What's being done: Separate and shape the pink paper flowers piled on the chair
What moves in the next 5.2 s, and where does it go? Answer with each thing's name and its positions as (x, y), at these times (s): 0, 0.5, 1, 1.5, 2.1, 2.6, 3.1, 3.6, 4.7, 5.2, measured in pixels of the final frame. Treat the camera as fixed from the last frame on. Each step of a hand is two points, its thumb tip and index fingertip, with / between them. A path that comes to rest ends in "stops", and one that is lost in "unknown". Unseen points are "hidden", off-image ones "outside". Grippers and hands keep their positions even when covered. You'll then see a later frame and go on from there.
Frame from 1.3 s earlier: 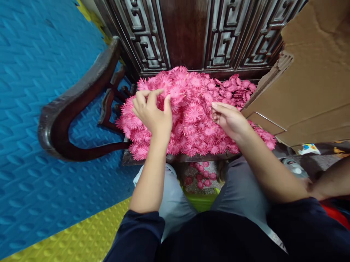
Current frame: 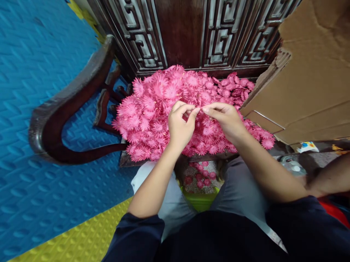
stack of pink paper flowers: (200, 106) (210, 100) (204, 102) (201, 105) (203, 101) (210, 98) (206, 99) (196, 104) (204, 106) (210, 98)
pink paper flower: hidden hidden hidden hidden hidden (198, 100) (152, 82) hidden hidden hidden
left hand: (199, 108)/(198, 113) (195, 103)/(192, 110) (172, 97)/(165, 93) (206, 110)/(199, 111) (203, 110)/(199, 111) (192, 103)/(191, 108) (158, 92)/(156, 93) (201, 108)/(197, 110) (200, 109)/(199, 111) (161, 96)/(164, 101)
right hand: (203, 110)/(202, 110) (215, 101)/(218, 106) (209, 105)/(211, 108) (206, 108)/(205, 108) (207, 109)/(206, 110) (215, 100)/(219, 103) (214, 98)/(213, 104) (205, 108)/(203, 110) (208, 105)/(210, 109) (216, 99)/(218, 106)

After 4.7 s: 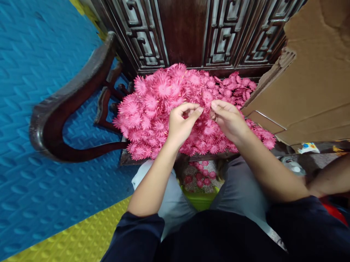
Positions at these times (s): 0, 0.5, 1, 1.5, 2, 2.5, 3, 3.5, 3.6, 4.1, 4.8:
stack of pink paper flowers: (206, 105) (213, 97) (202, 102) (201, 103) (203, 105) (215, 96) (204, 101) (201, 102) (201, 102) (203, 104) (203, 99)
left hand: (203, 108)/(201, 110) (164, 94)/(166, 99) (176, 99)/(172, 94) (206, 109)/(201, 111) (204, 108)/(201, 111) (195, 102)/(194, 108) (181, 98)/(177, 95) (203, 108)/(200, 109) (202, 109)/(201, 111) (198, 109)/(197, 114) (161, 95)/(157, 90)
right hand: (211, 104)/(212, 109) (219, 98)/(221, 105) (210, 105)/(212, 109) (208, 107)/(208, 108) (208, 109)/(207, 109) (221, 97)/(224, 103) (211, 103)/(214, 108) (208, 108)/(206, 109) (207, 108)/(205, 108) (206, 110)/(205, 109) (210, 104)/(212, 107)

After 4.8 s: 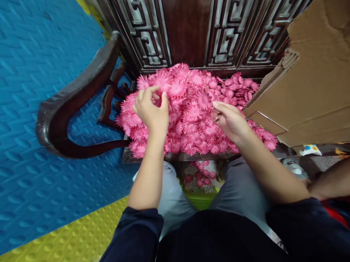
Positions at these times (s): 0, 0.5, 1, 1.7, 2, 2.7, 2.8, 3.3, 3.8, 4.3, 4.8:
stack of pink paper flowers: (205, 99) (201, 100) (202, 104) (212, 95) (213, 95) (204, 103) (204, 105) (205, 104) (210, 101) (208, 99) (201, 103)
pink paper flower: hidden hidden hidden (183, 91) (162, 80) (164, 81) (164, 81) (164, 81) (164, 81) hidden hidden
pink paper flower: hidden hidden hidden hidden hidden hidden hidden hidden (195, 98) (158, 78) hidden
left hand: (163, 94)/(160, 90) (204, 108)/(199, 108) (205, 108)/(200, 111) (177, 93)/(176, 98) (164, 91)/(160, 92) (211, 111)/(203, 111) (213, 112)/(204, 113) (207, 109)/(201, 115) (190, 100)/(188, 105) (164, 92)/(157, 88) (203, 106)/(198, 107)
right hand: (212, 103)/(214, 106) (209, 108)/(209, 109) (208, 109)/(205, 108) (218, 100)/(222, 103) (220, 97)/(221, 101) (211, 106)/(210, 109) (211, 107)/(209, 109) (209, 109)/(207, 111) (213, 104)/(217, 109) (216, 102)/(216, 104) (210, 106)/(210, 110)

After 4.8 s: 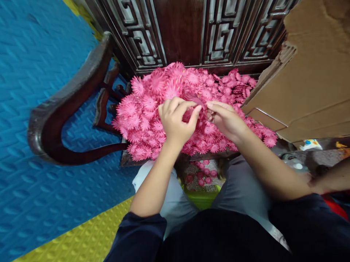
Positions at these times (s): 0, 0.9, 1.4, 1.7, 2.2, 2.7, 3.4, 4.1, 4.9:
stack of pink paper flowers: (197, 103) (201, 105) (204, 106) (214, 100) (203, 105) (202, 105) (202, 108) (206, 102) (201, 108)
left hand: (199, 106)/(195, 106) (204, 109)/(199, 111) (197, 104)/(195, 111) (151, 92)/(157, 97) (183, 98)/(179, 98) (201, 106)/(200, 108) (198, 107)/(199, 112) (191, 104)/(192, 109) (173, 94)/(168, 94)
right hand: (207, 105)/(207, 109) (205, 108)/(204, 110) (212, 102)/(215, 108) (219, 95)/(220, 100) (208, 104)/(211, 109) (208, 106)/(208, 109) (208, 108)/(207, 110) (214, 103)/(214, 105) (207, 106)/(209, 109)

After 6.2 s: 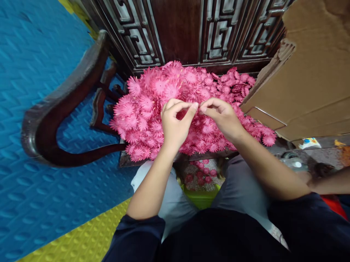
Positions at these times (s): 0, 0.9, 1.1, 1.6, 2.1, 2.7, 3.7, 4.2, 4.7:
stack of pink paper flowers: (199, 108) (201, 106) (201, 106) (199, 106) (200, 108) (202, 101) (229, 92) hidden hidden
pink paper flower: hidden hidden hidden hidden hidden hidden (144, 97) (170, 90) (174, 91)
left hand: (197, 105)/(196, 108) (196, 106)/(197, 108) (198, 107)/(198, 107) (193, 105)/(196, 108) (196, 110)/(197, 112) (199, 106)/(195, 112) (138, 97)/(147, 110) (163, 93)/(163, 105) (177, 96)/(174, 105)
right hand: (201, 109)/(202, 111) (205, 104)/(205, 106) (205, 105)/(205, 107) (204, 105)/(204, 107) (204, 107)/(204, 108) (209, 103)/(209, 105) (229, 94)/(226, 95) (215, 98)/(213, 98) unknown

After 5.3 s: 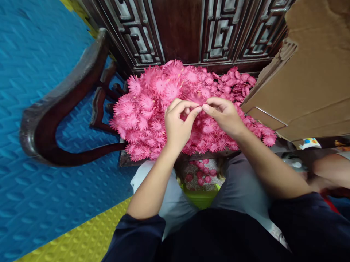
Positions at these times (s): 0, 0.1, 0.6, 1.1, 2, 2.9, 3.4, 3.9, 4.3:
stack of pink paper flowers: (198, 100) (200, 100) (198, 106) (196, 101) (202, 103) (201, 103) (206, 100) (201, 102) (200, 101)
left hand: (201, 107)/(198, 108) (202, 107)/(200, 108) (194, 105)/(194, 107) (201, 108)/(199, 109) (202, 105)/(199, 107) (198, 102)/(195, 110) (166, 98)/(166, 106) (169, 94)/(164, 95) (188, 101)/(182, 100)
right hand: (202, 107)/(203, 111) (203, 107)/(207, 114) (201, 107)/(204, 108) (201, 110)/(198, 111) (204, 106)/(207, 104) (209, 103)/(209, 105) (217, 94)/(213, 101) (211, 101)/(213, 103) (208, 103)/(210, 103)

